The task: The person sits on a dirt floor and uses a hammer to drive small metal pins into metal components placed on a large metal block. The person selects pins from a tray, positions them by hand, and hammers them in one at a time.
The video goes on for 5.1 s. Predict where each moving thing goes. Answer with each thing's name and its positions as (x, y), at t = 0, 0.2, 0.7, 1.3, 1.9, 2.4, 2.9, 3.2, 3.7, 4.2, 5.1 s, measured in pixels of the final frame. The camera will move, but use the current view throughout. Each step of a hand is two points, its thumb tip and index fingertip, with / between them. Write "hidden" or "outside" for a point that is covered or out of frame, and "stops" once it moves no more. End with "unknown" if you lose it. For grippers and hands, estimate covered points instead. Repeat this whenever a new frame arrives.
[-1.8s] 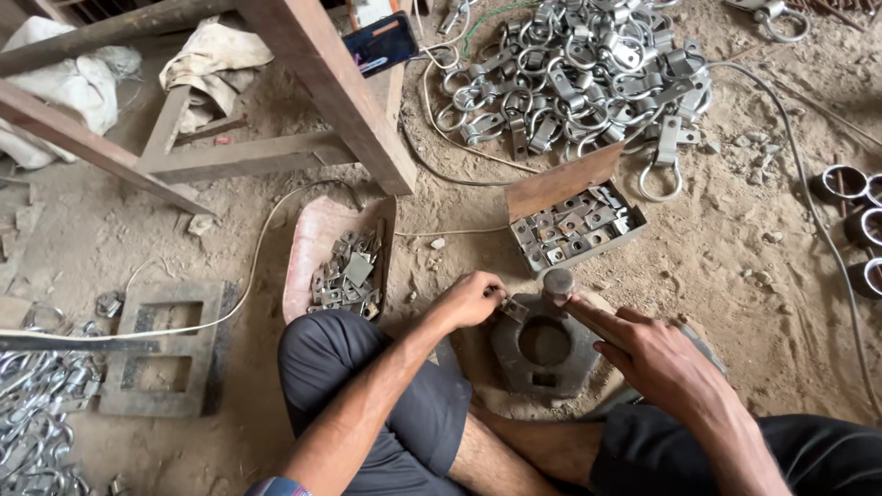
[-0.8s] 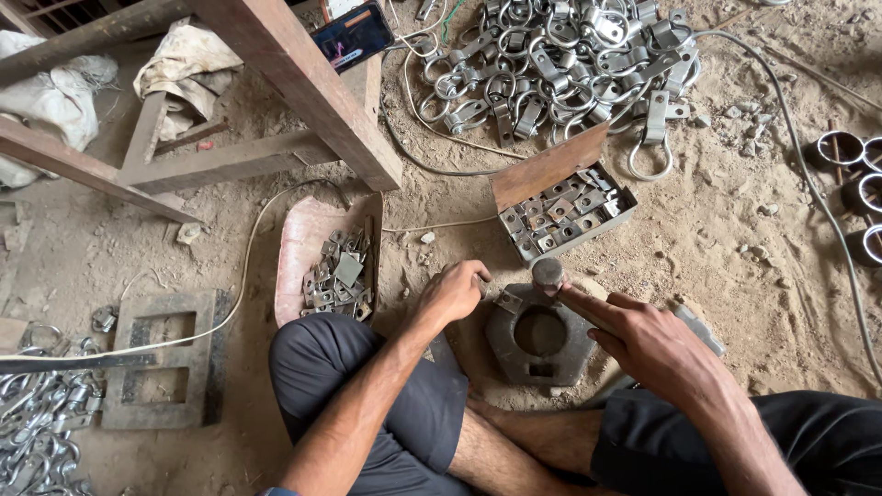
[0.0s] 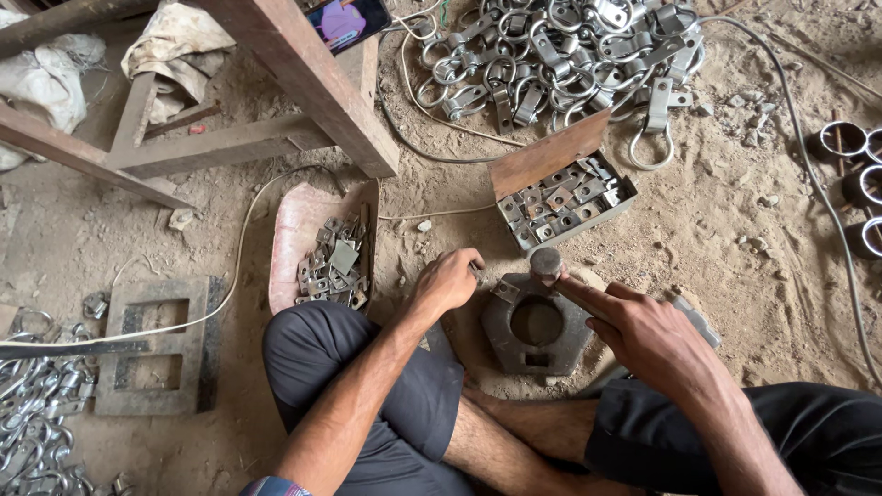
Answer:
hammer with wooden handle: (562, 282) (559, 281) (559, 280) (538, 293) (546, 289) (549, 284) (564, 258) (523, 294) (552, 264) (524, 310) (549, 290)
left hand: (465, 273)/(479, 265) (464, 274)/(478, 264) (464, 270)/(475, 253) (468, 263)/(478, 251) (492, 297)/(501, 285) (499, 294)/(495, 276) (463, 245)/(470, 250) (461, 256)/(470, 249) (464, 258)/(473, 254) (482, 291)/(507, 274) (504, 279)/(505, 281)
right hand: (584, 321)/(558, 277) (581, 320)/(554, 275) (580, 321)/(558, 276) (561, 332)/(535, 287) (572, 324)/(546, 283) (571, 320)/(545, 279) (571, 313)/(572, 269) (550, 334)/(524, 295) (565, 312)/(557, 271) (557, 350)/(524, 304) (571, 332)/(547, 287)

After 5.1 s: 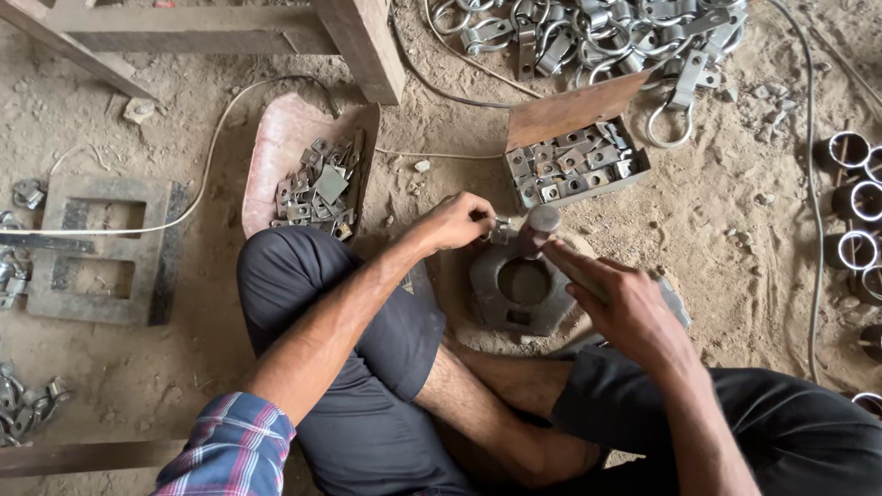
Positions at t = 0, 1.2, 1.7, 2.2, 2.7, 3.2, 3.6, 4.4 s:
hammer with wooden handle: (550, 245) (566, 239) (560, 236) (562, 220) (531, 238) (566, 226) (529, 245) (562, 241)
small metal plate with hole: (502, 227) (501, 239) (503, 243) (502, 245) (502, 245) (502, 245) (501, 243) (499, 239)
left hand: (494, 226)/(494, 228) (483, 236)/(499, 223) (487, 245)/(497, 219) (455, 199)/(474, 193) (456, 205)/(471, 192) (459, 184)/(475, 180) (484, 210)/(495, 201) (488, 243)/(497, 230)
right hand: (565, 291)/(549, 242) (577, 285)/(567, 233) (572, 285)/(565, 238) (571, 271)/(565, 230) (550, 286)/(532, 242) (573, 277)/(570, 234) (553, 289)/(532, 241) (576, 281)/(563, 233)

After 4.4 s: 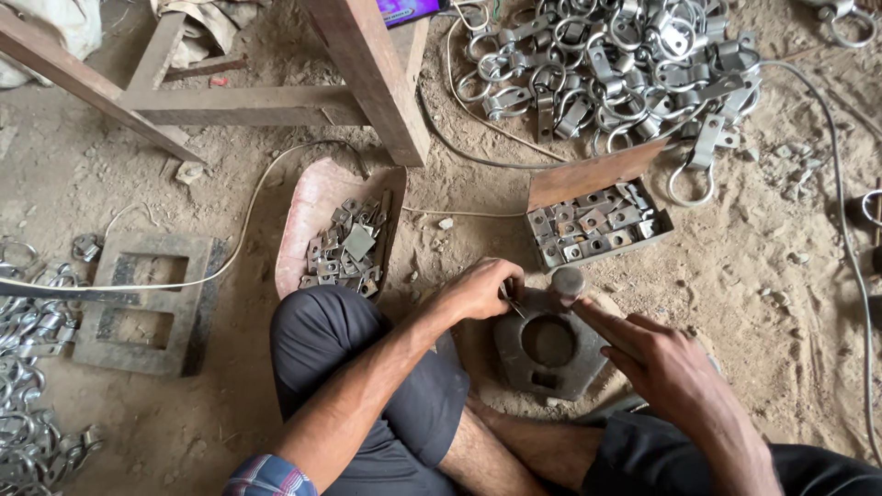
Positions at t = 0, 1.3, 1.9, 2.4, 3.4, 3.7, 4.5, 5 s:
hammer with wooden handle: (579, 306) (585, 307) (579, 300) (559, 293) (560, 302) (555, 301) (564, 304) (571, 309)
small metal plate with hole: (514, 304) (518, 302) (520, 305) (520, 305) (509, 290) (522, 238) hidden hidden
left hand: (507, 304)/(516, 291) (516, 308)/(520, 280) (497, 275)/(508, 267) (476, 246)/(492, 237) (503, 303)/(508, 280) (513, 243)/(515, 236) (355, 206)/(362, 173) (341, 264)/(334, 217)
right hand: (595, 348)/(580, 298) (602, 353)/(581, 302) (596, 344)/(577, 299) (577, 346)/(570, 299) (574, 348)/(560, 297) (572, 348)/(553, 295) (580, 352)/(564, 299) (575, 355)/(568, 305)

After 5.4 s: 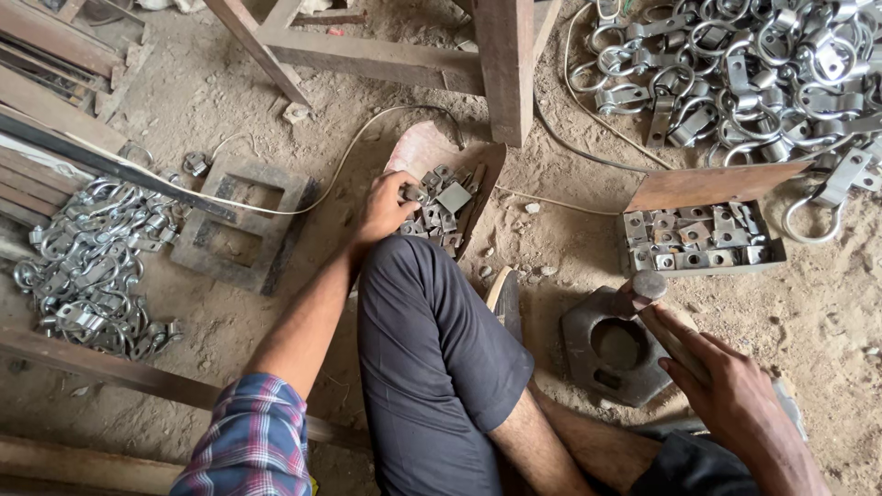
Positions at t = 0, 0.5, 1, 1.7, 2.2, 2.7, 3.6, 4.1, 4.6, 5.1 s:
hammer with wooden handle: (655, 313) (651, 313) (653, 315) (659, 312) (660, 302) (640, 300) (641, 304) (681, 297) (698, 284) (623, 292)
small metal plate with hole: (412, 194) (434, 163) (646, 257) (616, 291) (609, 296) hidden hidden (611, 305) (603, 302) (603, 302)
left hand: (417, 205)/(414, 186) (437, 161)/(440, 157) (617, 268)/(625, 257) (591, 291)/(613, 289) (591, 263)/(591, 252) (588, 222)/(592, 216) (578, 251)/(592, 242) (612, 301)/(612, 289) (570, 245)/(579, 241) (569, 252)/(580, 248)
right hand: (652, 360)/(650, 309) (657, 362)/(655, 309) (663, 364)/(655, 303) (674, 361)/(664, 307) (670, 348)/(670, 307) (655, 348)/(647, 299) (654, 351)/(649, 298) (687, 345)/(684, 295) (683, 335)/(697, 294) (644, 341)/(630, 290)

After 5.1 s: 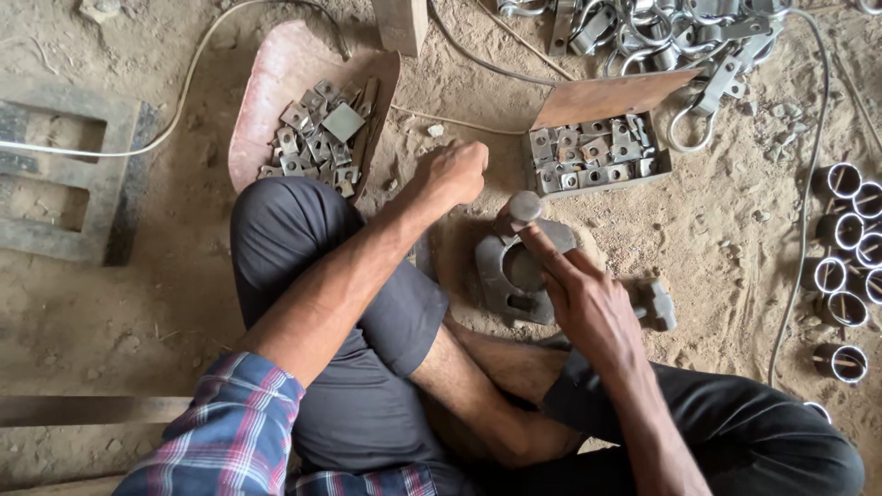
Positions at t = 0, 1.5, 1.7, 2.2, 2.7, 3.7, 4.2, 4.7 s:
hammer with wooden handle: (528, 227) (573, 232) (581, 240) (580, 228) (577, 230) (576, 242) (573, 240) (569, 224)
left hand: (467, 173)/(477, 167) (476, 198)/(486, 202) (488, 209)/(497, 204) (490, 218)/(499, 202) (479, 231)/(490, 216) (502, 242)/(497, 204) (490, 215)/(493, 195) (468, 161)/(482, 150)
right hand: (548, 277)/(535, 226) (584, 287)/(578, 230) (586, 287)/(578, 234) (586, 275)/(575, 224) (588, 278)/(579, 224) (584, 289)/(578, 232) (584, 287)/(576, 235) (580, 277)/(576, 228)

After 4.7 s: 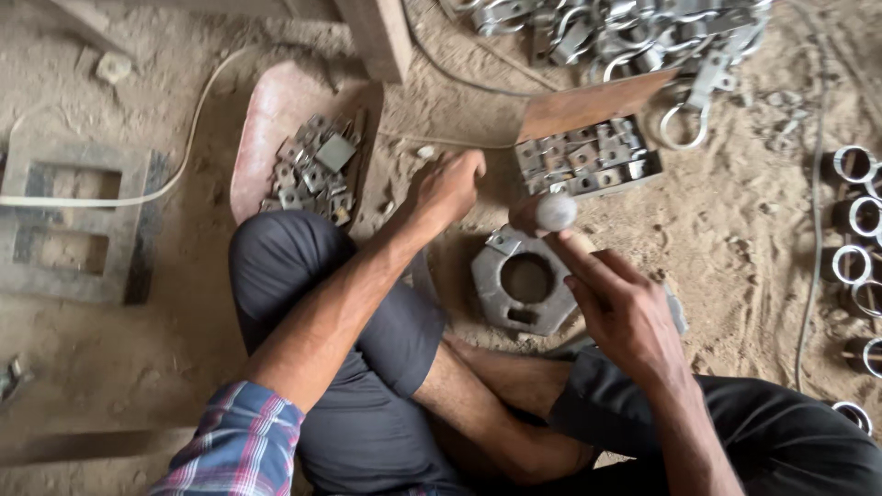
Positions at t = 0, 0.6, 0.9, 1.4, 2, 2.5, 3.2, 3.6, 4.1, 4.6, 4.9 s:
hammer with wooden handle: (555, 231) (534, 238) (541, 228) (524, 237) (533, 236) (568, 237) stops
small metal plate with hole: (502, 242) (502, 242) (502, 242) (502, 242) (502, 242) (504, 211) (547, 145) hidden hidden hidden hidden
left hand: (465, 180)/(477, 169) (467, 183)/(480, 175) (469, 175)/(482, 166) (478, 187)/(487, 179) (479, 187)/(489, 176) (492, 215)/(499, 205) (517, 137)/(537, 131) (528, 149)/(558, 151) (532, 155)/(565, 137) (295, 124)/(304, 88) (303, 164)/(289, 107)
right hand: (571, 283)/(561, 235) (552, 283)/(539, 235) (552, 278)/(546, 234) (544, 283)/(530, 235) (550, 282)/(538, 235) (583, 287)/(571, 236) (582, 282)/(566, 228) (581, 284)/(567, 230) (581, 282)/(564, 226) (574, 279)/(567, 230) (571, 281)/(558, 229)

